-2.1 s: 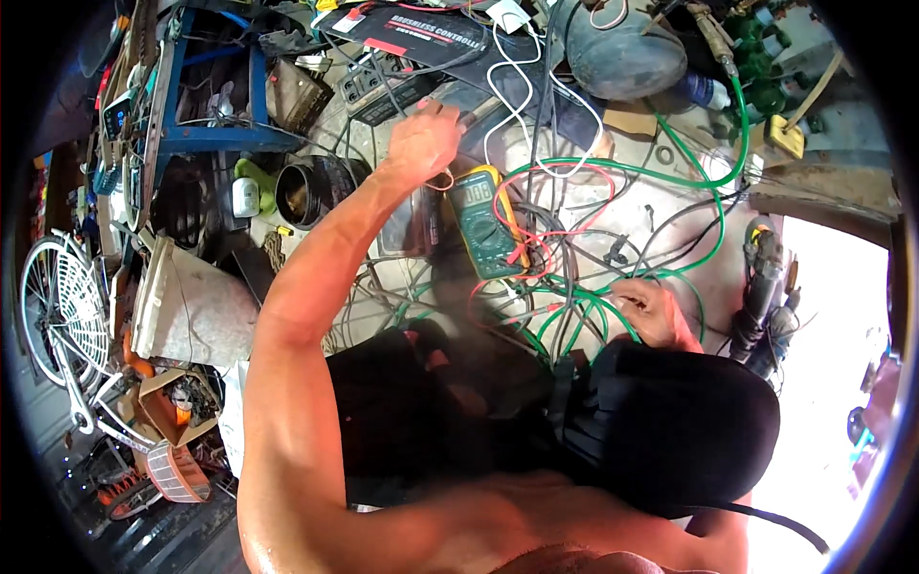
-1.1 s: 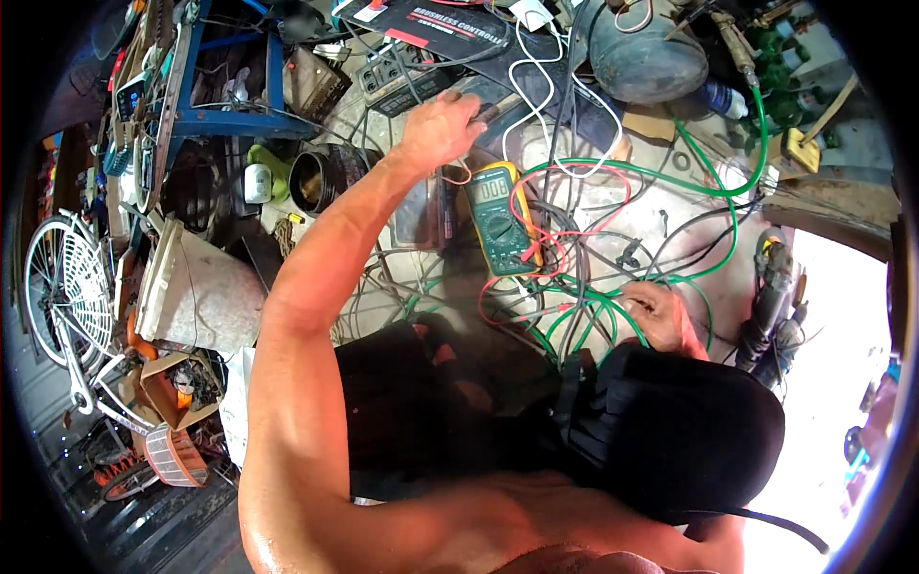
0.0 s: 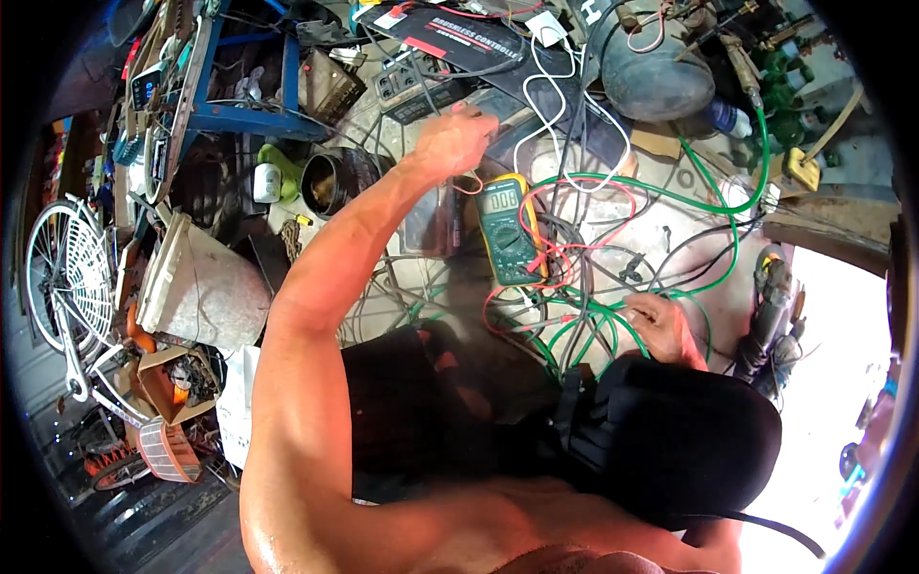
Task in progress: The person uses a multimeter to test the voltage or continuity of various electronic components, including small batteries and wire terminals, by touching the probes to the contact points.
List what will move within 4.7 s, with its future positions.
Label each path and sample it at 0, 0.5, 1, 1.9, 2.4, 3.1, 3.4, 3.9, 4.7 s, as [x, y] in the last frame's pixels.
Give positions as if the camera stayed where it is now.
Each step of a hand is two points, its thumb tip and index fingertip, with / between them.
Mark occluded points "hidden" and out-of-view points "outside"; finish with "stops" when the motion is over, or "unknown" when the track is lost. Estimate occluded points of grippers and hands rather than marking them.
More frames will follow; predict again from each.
short cream-white jumper wire: [477, 184] [480, 170] [440, 167] [469, 170] [472, 172] [429, 208] stops
left hand: [494, 140]/[485, 131] [479, 128]/[470, 124] [431, 150]/[428, 155] [448, 141]/[453, 151] [454, 130]/[462, 135] [394, 197]/[398, 201] [403, 192]/[408, 197] stops
right hand: [633, 316]/[630, 304] [638, 313]/[635, 302] [528, 215]/[527, 205] [478, 129]/[480, 127] [476, 134]/[469, 127] [477, 188]/[479, 184] [515, 202]/[513, 199] [509, 197]/[507, 193] [509, 200]/[507, 192]

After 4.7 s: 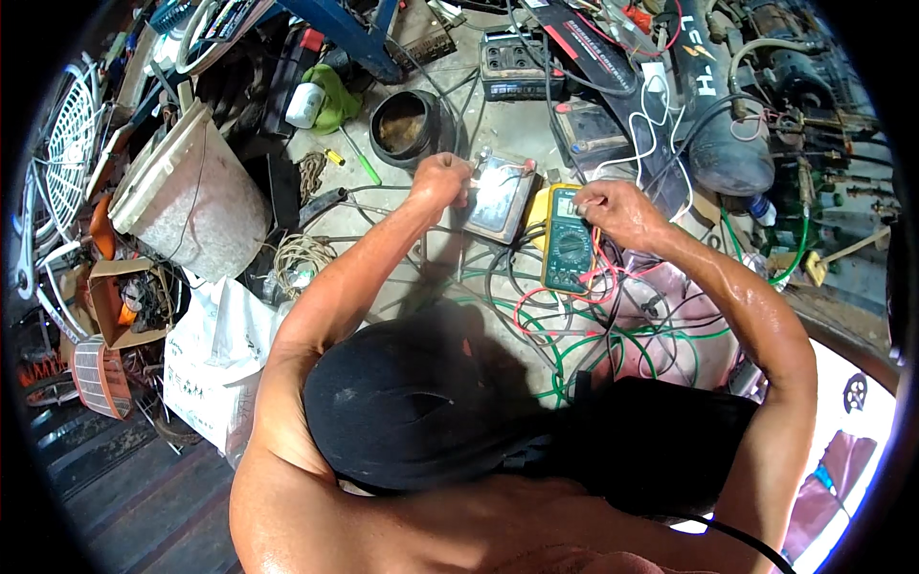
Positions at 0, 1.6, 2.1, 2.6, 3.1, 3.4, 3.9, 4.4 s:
short cream-white jumper wire: [495, 184] [494, 184] [526, 182] [531, 175] [538, 169] [523, 168] [522, 169] [535, 175]
left hand: [469, 166]/[469, 174] [470, 166]/[470, 175] [511, 171]/[508, 177] [518, 169]/[521, 169] [517, 157]/[519, 160] [509, 153]/[510, 153] [504, 151]/[503, 153] [519, 164]/[519, 164]
right hand: [588, 211]/[582, 203] [587, 210]/[581, 204] [586, 207]/[579, 200] [586, 191]/[577, 181] [559, 158]/[548, 136] [610, 133]/[603, 120] [625, 135]/[616, 110] [619, 174]/[611, 153]

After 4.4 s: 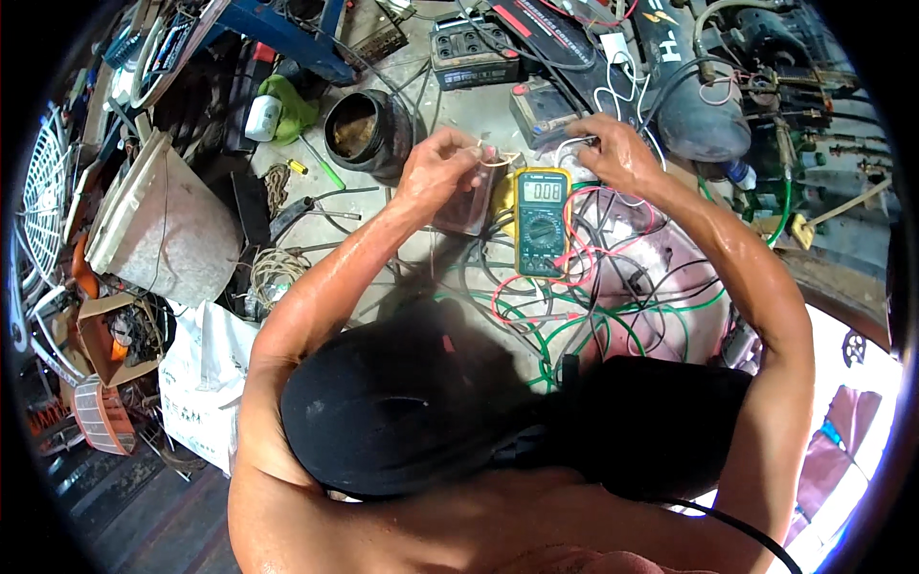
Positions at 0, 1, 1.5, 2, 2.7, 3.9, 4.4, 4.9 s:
short cream-white jumper wire: [495, 162] [517, 139] [529, 125] [512, 119] stops
multimeter probe with red lead: hidden hidden hidden hidden hidden [535, 254] [547, 248] [544, 237]
left hand: [477, 153]/[478, 152] [468, 166]/[470, 165] [461, 196]/[457, 189] [494, 218]/[492, 214] [523, 239]/[522, 233] [544, 226]/[546, 240] [548, 250]/[555, 236] [544, 240]/[546, 230]
right hand: [584, 152]/[574, 131] [527, 142]/[525, 132] [552, 109]/[556, 111] [594, 233]/[600, 230] [571, 250]/[574, 237] [568, 285]/[555, 272] [532, 287]/[526, 287] [539, 275]/[528, 263]

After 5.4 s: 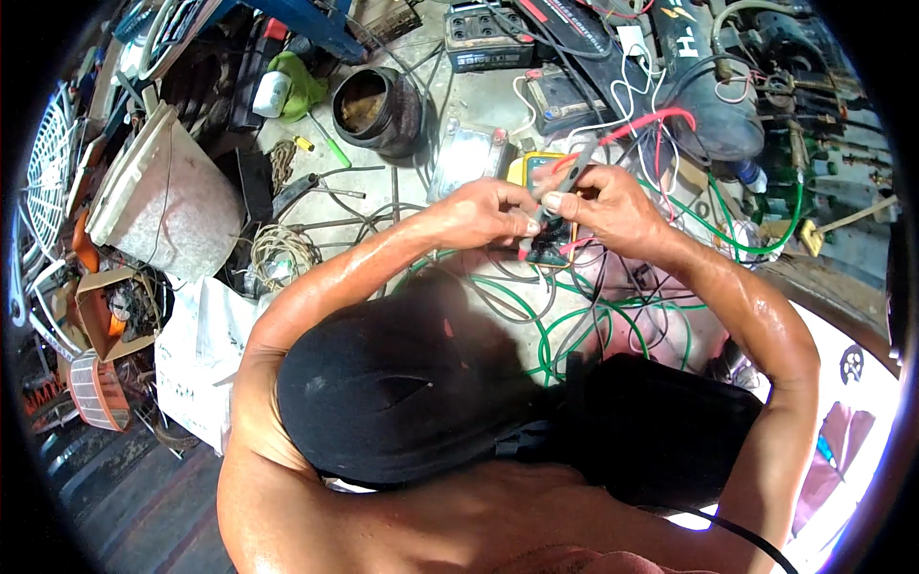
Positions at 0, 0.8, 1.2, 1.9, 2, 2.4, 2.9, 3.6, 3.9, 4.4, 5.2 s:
multimeter probe with red lead: [553, 178] [406, 143] [404, 146] [408, 149] [408, 149] [409, 148] [405, 147] [412, 154] [422, 168] stops
multimeter probe with black lead: [572, 178] [527, 201] [529, 206] [511, 195] [512, 196] [522, 179] [536, 143] [537, 126] stops
left hand: [535, 230]/[532, 230] [419, 134]/[420, 137] [418, 137]/[419, 138] [422, 144]/[421, 143] [421, 143]/[423, 142] [420, 142]/[420, 142] [419, 139]/[420, 139] [424, 148]/[421, 143] [433, 161]/[431, 151] [443, 173]/[443, 160] [440, 169]/[438, 157]
right hand: [551, 199]/[544, 197] [532, 216]/[519, 194] [526, 226]/[515, 181] [512, 207]/[507, 166] [514, 208]/[508, 166] [525, 195]/[511, 157] [531, 148]/[511, 132] [546, 127]/[532, 123] stops

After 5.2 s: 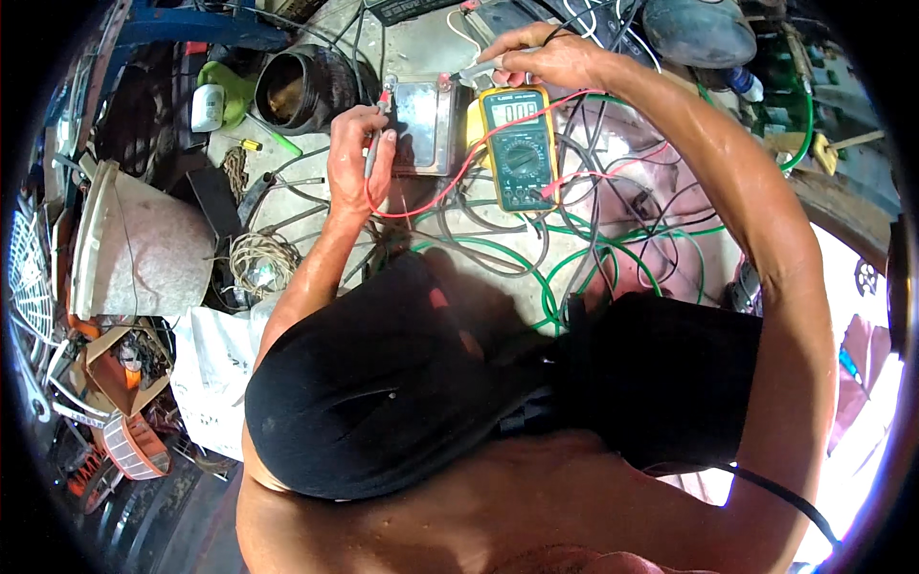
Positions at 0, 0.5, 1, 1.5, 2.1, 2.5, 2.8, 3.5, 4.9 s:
multimeter probe with red lead: [375, 141] [369, 137] [370, 136] [365, 133] [360, 131] [359, 130] [358, 130] [357, 132] [406, 124]
left hand: [388, 134]/[382, 122] [382, 130]/[376, 119] [387, 125]/[384, 109] [381, 118]/[379, 103] [377, 118]/[375, 105] unknown

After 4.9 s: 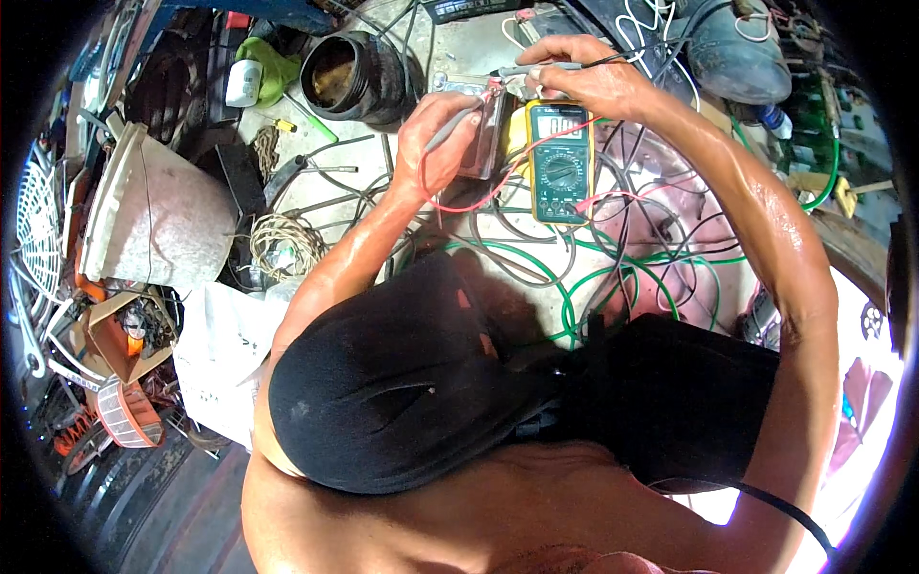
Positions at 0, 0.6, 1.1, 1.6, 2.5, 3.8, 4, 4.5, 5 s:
multimeter probe with red lead: [452, 123] [454, 127] [456, 130] [455, 131] [439, 110] outside stops
multimeter probe with black lead: [534, 69] [519, 62] [489, 64] [485, 62] [518, 14] outside outside outside outside
left hand: [473, 119]/[473, 104] [475, 119]/[477, 107] [476, 123]/[476, 107] [476, 123]/[475, 108] [458, 108]/[458, 95] outside stops
right hand: [536, 76]/[523, 62] [522, 73]/[509, 64] [483, 77]/[471, 65] [478, 72]/[469, 73] [508, 20]/[499, 10] outside outside outside outside

